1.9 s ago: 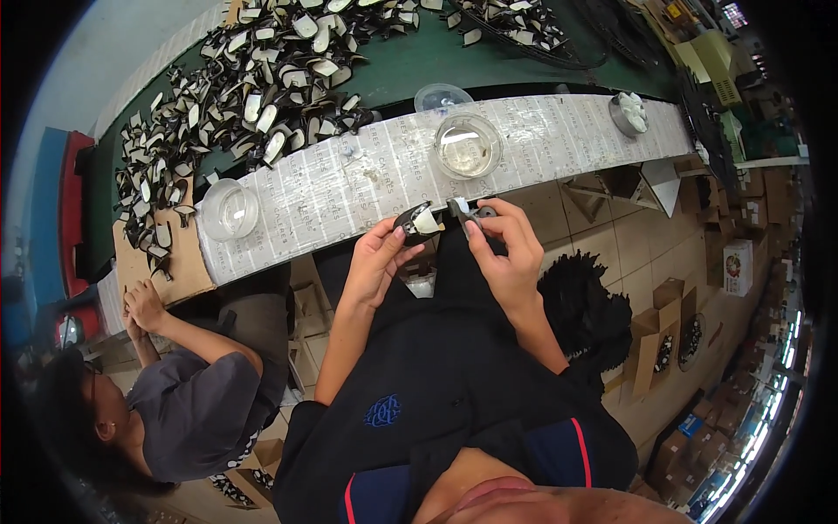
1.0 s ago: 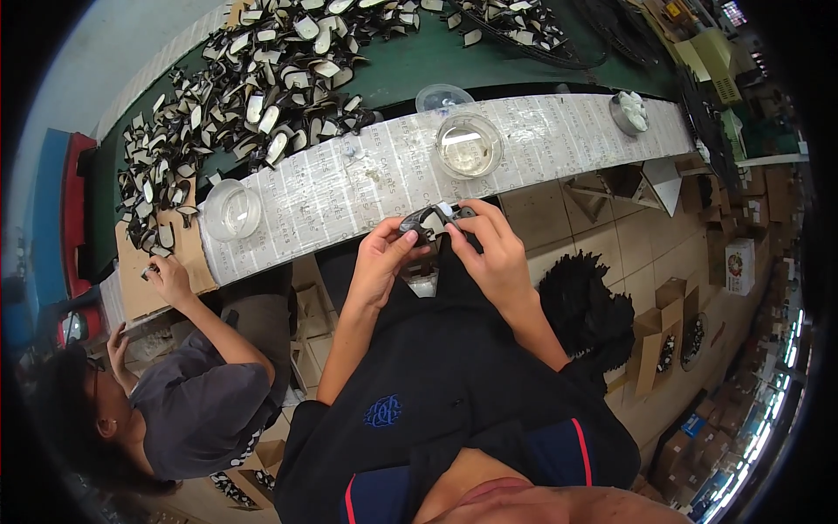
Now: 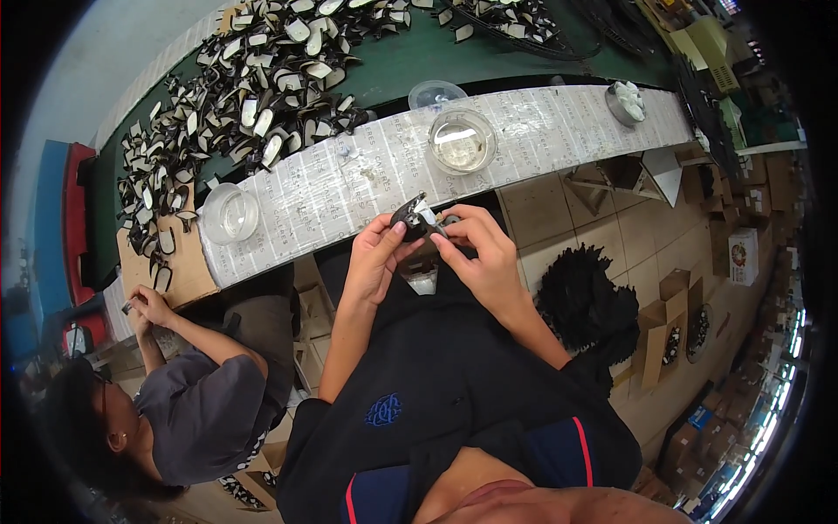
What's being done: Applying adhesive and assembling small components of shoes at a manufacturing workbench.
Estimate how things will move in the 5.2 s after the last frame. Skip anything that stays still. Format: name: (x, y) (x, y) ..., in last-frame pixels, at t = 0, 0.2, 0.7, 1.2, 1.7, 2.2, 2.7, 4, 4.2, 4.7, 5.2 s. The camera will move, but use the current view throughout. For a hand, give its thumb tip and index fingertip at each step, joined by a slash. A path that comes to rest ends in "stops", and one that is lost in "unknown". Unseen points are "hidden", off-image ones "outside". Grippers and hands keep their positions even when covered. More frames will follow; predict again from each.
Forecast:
dark shoe heel with white inside: (412, 217) (409, 216) (413, 222) (458, 264) (521, 254) (546, 257) (463, 172) (618, 225) (613, 222) (615, 224) (596, 231)
small metal clip tool with white pad: (436, 221) (440, 220) (484, 189) (505, 118) stops
left hand: (398, 224)/(406, 219) (395, 223)/(403, 218) (389, 226)/(402, 222) (418, 253)/(448, 246) (480, 236)/(511, 235) (509, 233)/(534, 240) (432, 160)/(448, 162) (588, 185)/(610, 204) (585, 186)/(606, 204) (593, 189)/(607, 211) (575, 208)/(586, 215)
right hand: (442, 240)/(450, 232) (446, 238)/(454, 230) (491, 199)/(500, 195) (518, 117)/(517, 119) stops

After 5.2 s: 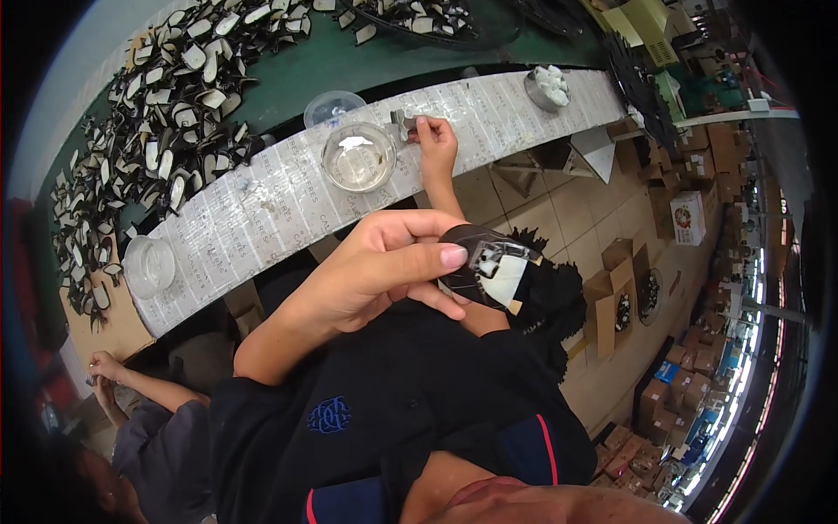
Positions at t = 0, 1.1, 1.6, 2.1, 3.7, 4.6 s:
dark shoe heel with white inside: (490, 267) (411, 346) (416, 351) (417, 352) (417, 348) hidden
left hand: (458, 249)/(481, 245) (384, 368)/(413, 292) (388, 389)/(416, 298) (392, 383)/(422, 301) (393, 377)/(428, 312) outside

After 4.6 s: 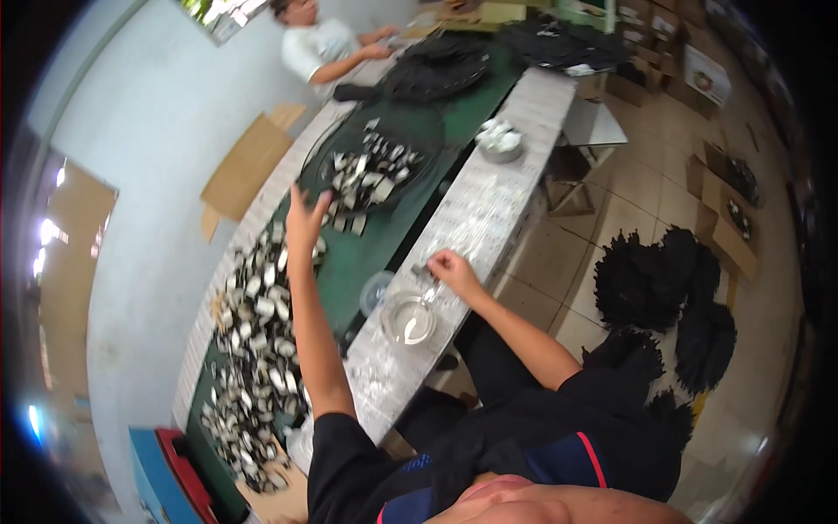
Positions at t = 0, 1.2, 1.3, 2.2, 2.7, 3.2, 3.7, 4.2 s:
dark shoe heel with white inside: hidden hidden (360, 385) (395, 387) (403, 380) stops
small metal clip tool with white pad: (424, 272) (431, 268) (433, 270) (417, 327) (409, 384) (410, 388) (419, 385) (409, 386)
left hand: (329, 204)/(302, 188) (345, 378)/(341, 375) (369, 390)/(363, 386) (395, 397)/(382, 385) (401, 392)/(396, 381) stops
right hand: (433, 264)/(434, 266) (436, 259)/(439, 261) (438, 258)/(440, 261) (431, 329)/(433, 326) (420, 398)/(417, 392) (421, 400)/(418, 395) (428, 393)/(430, 386) (420, 393)/(417, 387)

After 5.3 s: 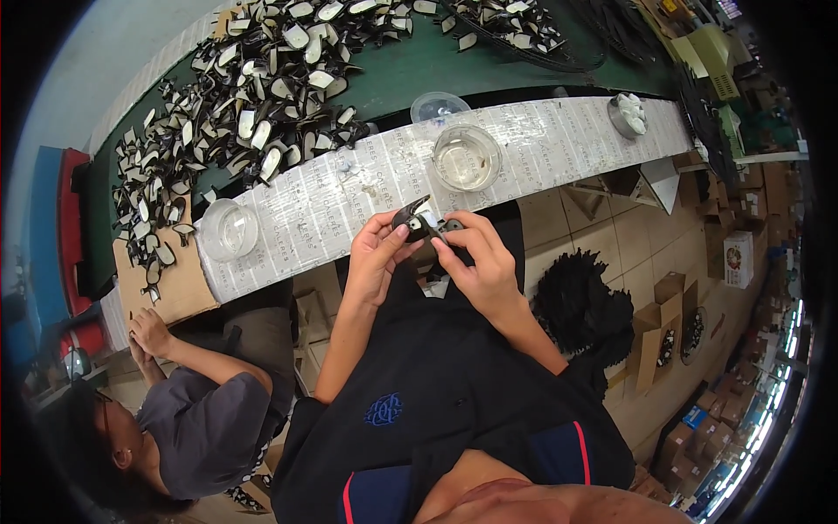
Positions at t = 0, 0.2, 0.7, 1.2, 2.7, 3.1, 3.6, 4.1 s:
dark shoe heel with white inside: (411, 219) (411, 218) (416, 219) (412, 219) (468, 317) (472, 326) (466, 329) (461, 336)
small metal clip tool with white pad: (439, 225) (437, 225) (463, 213) (438, 230) (526, 212) (526, 210) (525, 209) hidden
left hand: (402, 227)/(405, 214) (401, 226)/(404, 215) (397, 226)/(402, 217) (398, 225)/(403, 215) (424, 293)/(459, 266) (427, 306)/(466, 272) (425, 315)/(465, 275) (424, 329)/(463, 283)
right hand: (441, 245)/(451, 237) (439, 245)/(449, 237) (464, 234)/(477, 227) (440, 249)/(451, 240) (539, 218)/(552, 206) (542, 214)/(552, 199) (541, 213)/(551, 198) unknown

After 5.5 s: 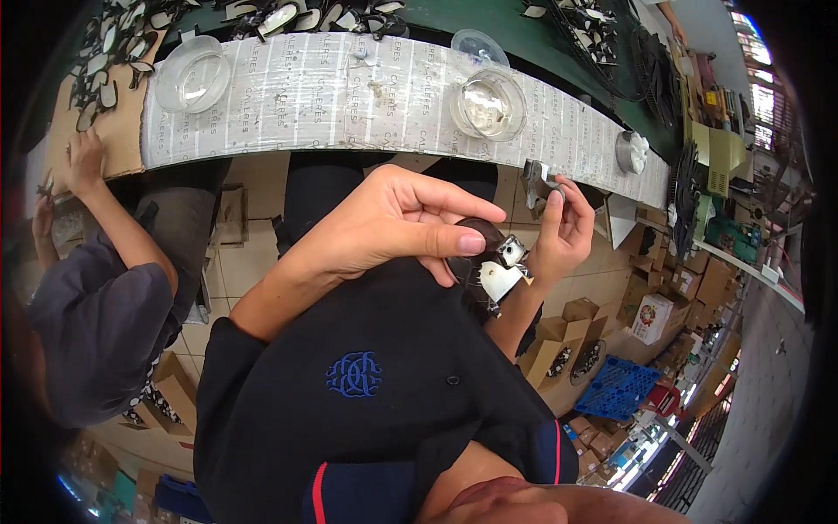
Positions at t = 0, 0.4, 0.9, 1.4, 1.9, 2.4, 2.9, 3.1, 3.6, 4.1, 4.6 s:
dark shoe heel with white inside: (488, 266) (494, 270) (485, 193) hidden hidden hidden hidden hidden hidden hidden hidden
dark shoe heel with white inside: hidden hidden hidden hidden hidden hidden (337, 45) (344, 116) (401, 143) (418, 160) (419, 162)
small metal clip tool with white pad: (541, 185) (540, 188) (538, 183) (557, 211) (557, 222) (547, 232) (505, 241) (498, 229) (480, 174) (455, 187) (446, 187)
left hand: (478, 241)/(496, 214) (483, 251)/(501, 221) (474, 189)/(483, 158) outside outside outside (321, 22)/(335, 24) (345, 99)/(350, 96) (397, 148)/(407, 145) (414, 167)/(418, 158) (414, 172)/(417, 162)
right hand: (554, 195)/(566, 186) (554, 197)/(565, 189) (547, 194)/(556, 190) (554, 214)/(559, 213) (553, 217)/(556, 216) (542, 228)/(547, 225) (513, 246)/(514, 240) (509, 238)/(515, 231) (476, 193)/(489, 189) (443, 204)/(460, 205) (434, 205)/(449, 206)

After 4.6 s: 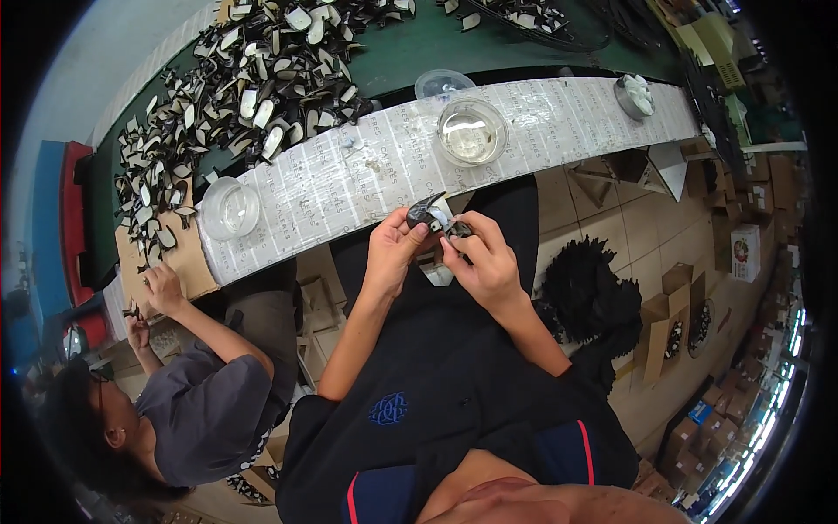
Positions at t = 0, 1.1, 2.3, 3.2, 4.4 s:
dark shoe heel with white inside: (427, 212) (432, 213) (432, 212) (430, 209) (453, 255)
small metal clip tool with white pad: (450, 225) (458, 217) (460, 217) (490, 200) (515, 191)
left hand: (425, 223)/(427, 212) (428, 222)/(430, 212) (422, 216)/(431, 214) (412, 210)/(429, 205) (424, 260)/(438, 249)
right hand: (448, 244)/(459, 241) (461, 235)/(470, 228) (461, 233)/(471, 230) (490, 215)/(502, 215) (523, 197)/(532, 200)

